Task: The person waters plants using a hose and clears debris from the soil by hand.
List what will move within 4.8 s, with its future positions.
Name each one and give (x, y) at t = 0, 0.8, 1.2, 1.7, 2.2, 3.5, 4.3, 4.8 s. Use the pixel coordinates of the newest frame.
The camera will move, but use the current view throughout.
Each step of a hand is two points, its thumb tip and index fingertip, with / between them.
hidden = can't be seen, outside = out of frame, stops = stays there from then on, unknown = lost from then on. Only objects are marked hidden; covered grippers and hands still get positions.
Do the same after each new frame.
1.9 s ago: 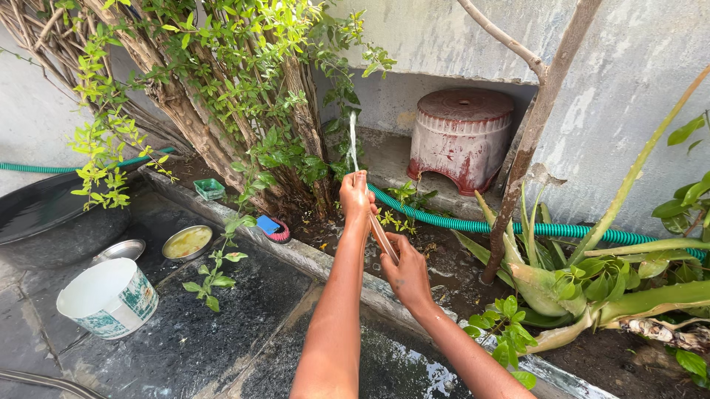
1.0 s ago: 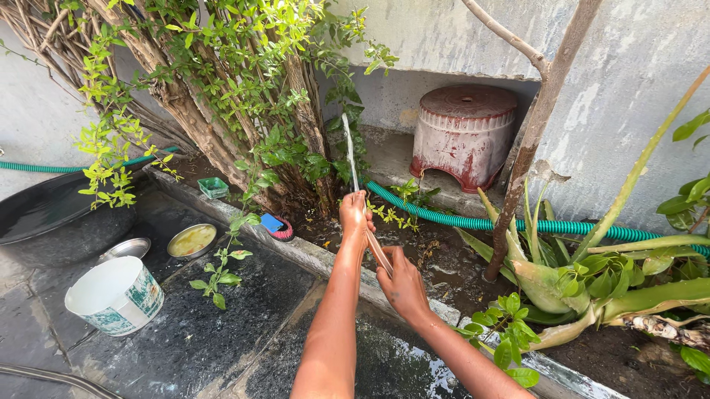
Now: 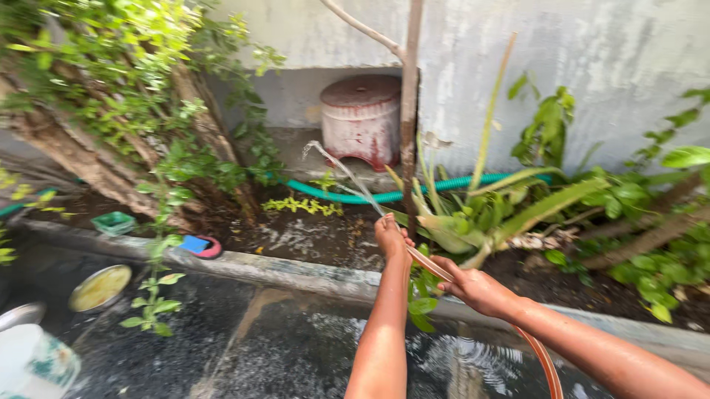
orange garden hose: (430, 266) (570, 332) (627, 348) (649, 357) (623, 355) (574, 197) (524, 113) (539, 101)
left hand: (386, 214)/(390, 214) (528, 243)/(515, 232) (571, 276)/(564, 233) (568, 243)/(553, 218) (571, 243)/(552, 224) (576, 216)/(566, 202) (534, 151)/(499, 112) (537, 146)/(511, 100)
right hand: (438, 285)/(432, 255) (528, 238)/(527, 224) (585, 238)/(577, 226) (615, 233)/(612, 227) (582, 239)/(578, 235) (574, 28)/(566, 33) outside outside

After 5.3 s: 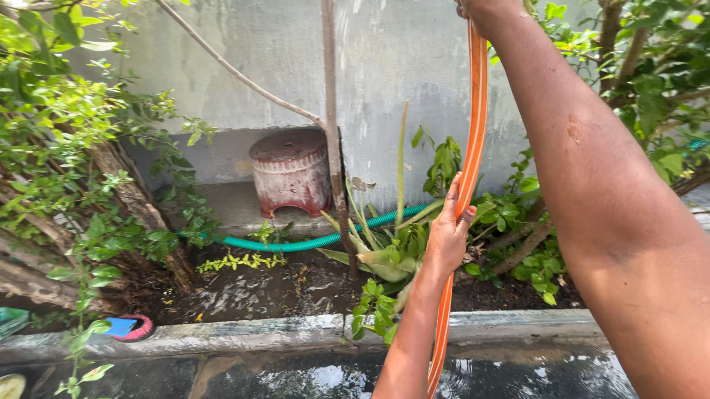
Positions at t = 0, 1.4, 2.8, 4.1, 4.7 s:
orange garden hose: (470, 172) (598, 276) (529, 275) (523, 279) (548, 318)
left hand: (473, 206)/(454, 173) (585, 328)/(573, 311) (506, 205)/(516, 216) (464, 213)/(470, 216) (401, 197)/(418, 208)
right hand: outside/(472, 7) (571, 144)/(574, 142) (500, 153)/(481, 159) (485, 168)/(473, 179) (446, 203)/(436, 206)

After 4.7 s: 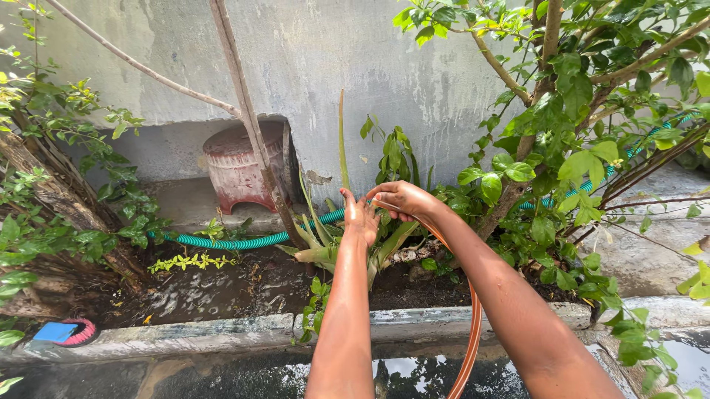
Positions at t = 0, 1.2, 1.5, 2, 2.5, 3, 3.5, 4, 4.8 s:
orange garden hose: (476, 310) (480, 327) (483, 326) (461, 277) (457, 276) (463, 274) (466, 274) (461, 272) (465, 267)
left hand: (339, 190)/(364, 200) (343, 188)/(357, 196) (345, 187)/(359, 194) (375, 173)/(387, 177) (369, 186)/(370, 188) (425, 181)/(408, 172) (427, 174)/(414, 173) (416, 172)/(408, 174) (328, 178)/(322, 184)
right hand: (376, 195)/(369, 198) (385, 203)/(382, 204) (397, 193)/(390, 192) (423, 169)/(426, 169) (406, 172)/(409, 175) (416, 172)/(420, 167) (421, 172)/(420, 167) (410, 175)/(422, 152) (415, 193)/(433, 151)

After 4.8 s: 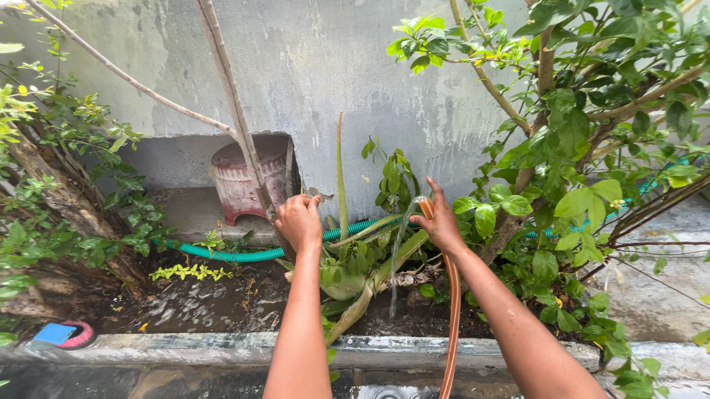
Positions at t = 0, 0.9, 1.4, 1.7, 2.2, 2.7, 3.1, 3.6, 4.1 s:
orange garden hose: (456, 299) (451, 309) (441, 332) (446, 316) (444, 298) (451, 310) (440, 332) (438, 327) (422, 316)
left hand: (322, 199)/(315, 205) (338, 229)/(328, 230) (358, 227)/(362, 229) (365, 220)/(362, 219) (392, 218)/(383, 209) (394, 213)/(386, 206) (386, 194)/(388, 192) (386, 189)/(389, 185) (393, 226)/(407, 219)
right hand: (409, 218)/(428, 177) (394, 218)/(399, 202) (365, 228)/(365, 207) (380, 214)/(385, 192) (411, 187)/(407, 187) (419, 190)/(418, 195) (401, 201)/(401, 203) (403, 203)/(403, 203) (388, 194)/(384, 193)

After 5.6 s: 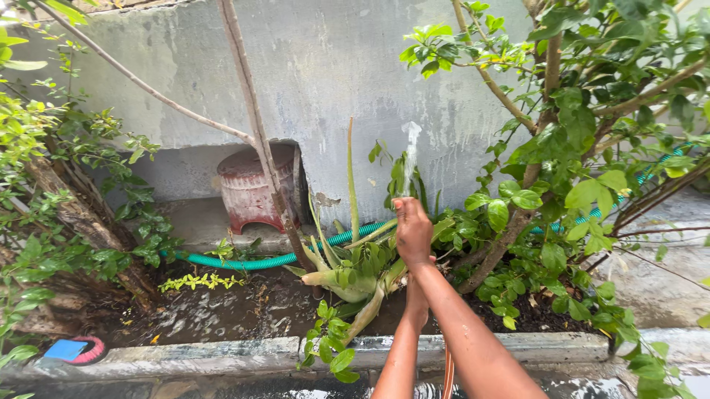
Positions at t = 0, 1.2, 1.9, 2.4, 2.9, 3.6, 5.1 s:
orange garden hose: (449, 366) (507, 318) (498, 327) (492, 335) (480, 330) (468, 324) (459, 329)
left hand: (428, 265)/(433, 260) (394, 225)/(385, 206) (418, 236)/(406, 207) (417, 234)/(404, 206) (414, 227)/(401, 198) (410, 225)/(401, 197) (457, 273)/(451, 260)
right hand: (398, 201)/(398, 200) (431, 224)/(437, 215) (433, 212)/(439, 210) (427, 210)/(430, 212) (429, 211)/(431, 210) (428, 209)/(429, 204) (421, 209)/(421, 206)

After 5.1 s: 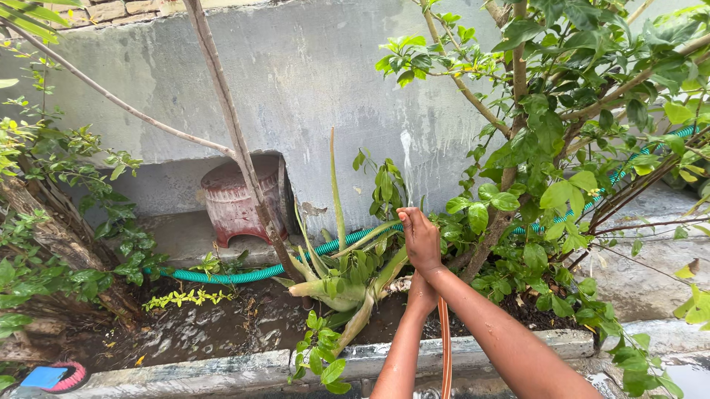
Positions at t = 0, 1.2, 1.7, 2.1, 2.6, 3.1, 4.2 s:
orange garden hose: (445, 330) (454, 389) (455, 389) (456, 390) (458, 391) (460, 390) (491, 324)
left hand: (442, 275)/(436, 262) (428, 280)/(417, 269) (431, 286)/(425, 278) (430, 286)/(427, 284) (435, 288)/(430, 284) (438, 287)/(434, 286) (490, 271)/(490, 273)
right hand: (402, 214)/(402, 211) (382, 220)/(385, 220) (386, 231)/(388, 226) (390, 229)/(394, 229) (390, 232)/(392, 233) (394, 237)/(398, 229) (439, 211)/(446, 219)

